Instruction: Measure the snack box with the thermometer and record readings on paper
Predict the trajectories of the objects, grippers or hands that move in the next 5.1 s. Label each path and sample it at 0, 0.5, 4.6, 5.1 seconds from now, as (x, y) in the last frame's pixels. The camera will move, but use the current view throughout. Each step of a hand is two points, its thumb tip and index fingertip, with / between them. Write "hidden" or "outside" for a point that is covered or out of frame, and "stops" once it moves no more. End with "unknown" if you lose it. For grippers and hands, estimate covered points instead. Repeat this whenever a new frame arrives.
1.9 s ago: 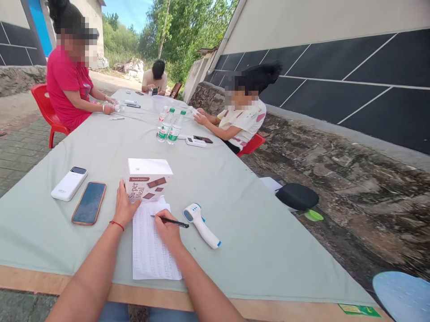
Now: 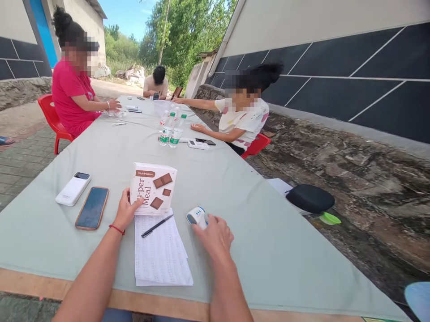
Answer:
white and blue infrared thermometer: (198, 218) (201, 208) (197, 228) (197, 228)
right hand: (193, 223)/(200, 216) (197, 205)/(191, 213) unknown

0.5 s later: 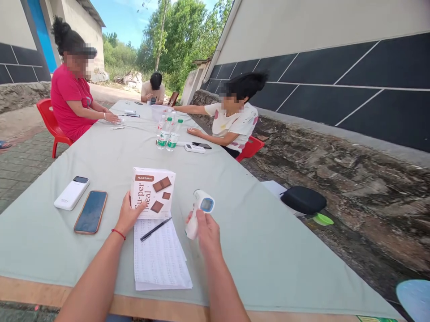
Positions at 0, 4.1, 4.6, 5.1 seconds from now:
white and blue infrared thermometer: (200, 211) (196, 232) (196, 232) (188, 227)

